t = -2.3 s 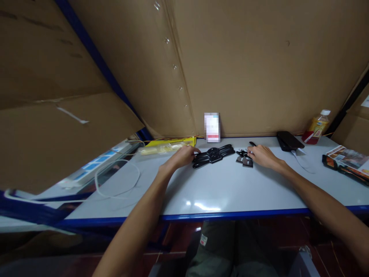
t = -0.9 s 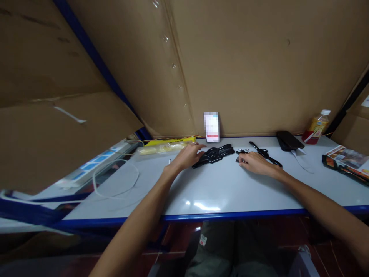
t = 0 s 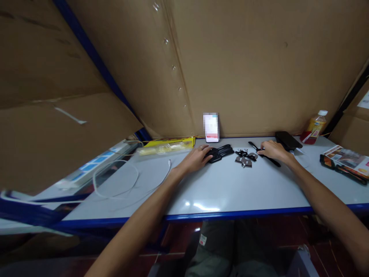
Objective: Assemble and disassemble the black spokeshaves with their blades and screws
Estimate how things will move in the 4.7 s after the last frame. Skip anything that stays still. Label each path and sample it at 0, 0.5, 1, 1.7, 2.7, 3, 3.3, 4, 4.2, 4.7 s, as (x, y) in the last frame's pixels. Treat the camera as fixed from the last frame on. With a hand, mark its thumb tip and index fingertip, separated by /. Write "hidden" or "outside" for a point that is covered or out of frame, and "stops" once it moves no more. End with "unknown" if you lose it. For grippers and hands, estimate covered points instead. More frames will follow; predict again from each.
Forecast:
black spokeshave body: (264, 153) (264, 154) (264, 153) (264, 153) (235, 176) (236, 175) (238, 175) (234, 176) stops
bunch of black spokeshave bodies: (214, 155) (215, 154) (215, 154) (212, 152) (207, 152) stops
left hand: (211, 156)/(214, 148) (217, 159)/(223, 151) (216, 159)/(222, 151) (213, 157)/(218, 150) (213, 158)/(219, 149) (214, 158)/(219, 150) (214, 155)/(220, 148) (229, 168)/(223, 173) (229, 167)/(222, 174) (229, 167)/(221, 175)
right hand: (259, 152)/(262, 150) (259, 153)/(261, 152) (258, 153)/(261, 150) (259, 152)/(262, 152) (233, 178)/(233, 176) (233, 176)/(232, 174) (236, 161)/(240, 166) (232, 172)/(242, 175) (232, 170)/(241, 173) (231, 168)/(240, 173)

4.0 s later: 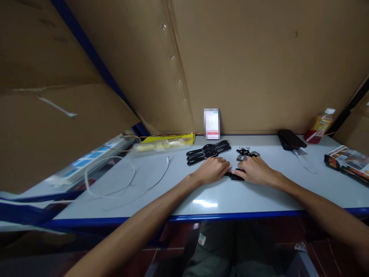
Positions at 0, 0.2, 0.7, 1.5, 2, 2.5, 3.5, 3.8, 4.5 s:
right hand: (233, 171)/(244, 174) (233, 169)/(242, 172) (232, 167)/(241, 172) (243, 168)/(235, 172) (241, 169)/(235, 171) (241, 168)/(236, 173) (243, 168)/(238, 177) (239, 168)/(236, 175) (238, 172)/(233, 178)

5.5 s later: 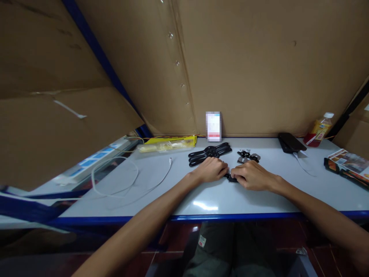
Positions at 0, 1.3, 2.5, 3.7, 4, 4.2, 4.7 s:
right hand: (240, 175)/(237, 181) (241, 172)/(239, 178) (238, 176)/(234, 183) (234, 172)/(234, 172) (234, 173)/(237, 172) (233, 173)/(238, 174) (235, 167)/(239, 167)

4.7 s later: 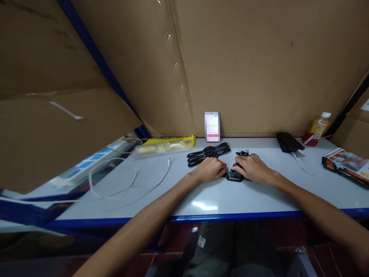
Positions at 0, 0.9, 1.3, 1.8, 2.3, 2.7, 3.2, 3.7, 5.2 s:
right hand: (234, 167)/(237, 167) (246, 151)/(249, 153) (247, 152)/(251, 154) (247, 149)/(251, 154) (249, 149)/(249, 150) (248, 152)/(248, 153) (250, 155)/(247, 155) (256, 152)/(253, 151) (254, 152)/(252, 153)

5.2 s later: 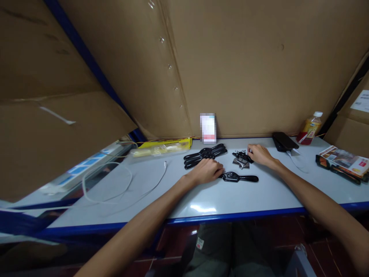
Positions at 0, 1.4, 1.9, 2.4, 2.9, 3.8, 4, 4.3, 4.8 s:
slotted steel spokeshave blade: hidden hidden hidden hidden (245, 163) (245, 163) (245, 163) (244, 162) (243, 155)
right hand: (250, 153)/(248, 153) (244, 154)/(247, 153) (241, 158)/(246, 153) (242, 159)/(246, 153) (244, 156)/(246, 153) (246, 151)/(248, 149) (240, 158)/(245, 155) (239, 161)/(243, 158) (239, 154)/(241, 154)

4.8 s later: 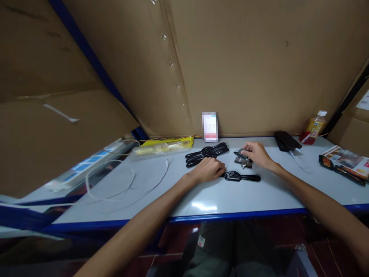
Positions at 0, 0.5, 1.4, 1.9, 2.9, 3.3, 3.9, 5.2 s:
slotted steel spokeshave blade: (244, 155) (233, 172) (232, 176) stops
right hand: (241, 153)/(243, 153) (232, 170)/(233, 172) (233, 171)/(233, 175) (233, 171)/(234, 175) (233, 171)/(234, 175) (234, 171)/(234, 175) (233, 171)/(234, 175) (254, 152)/(254, 152)

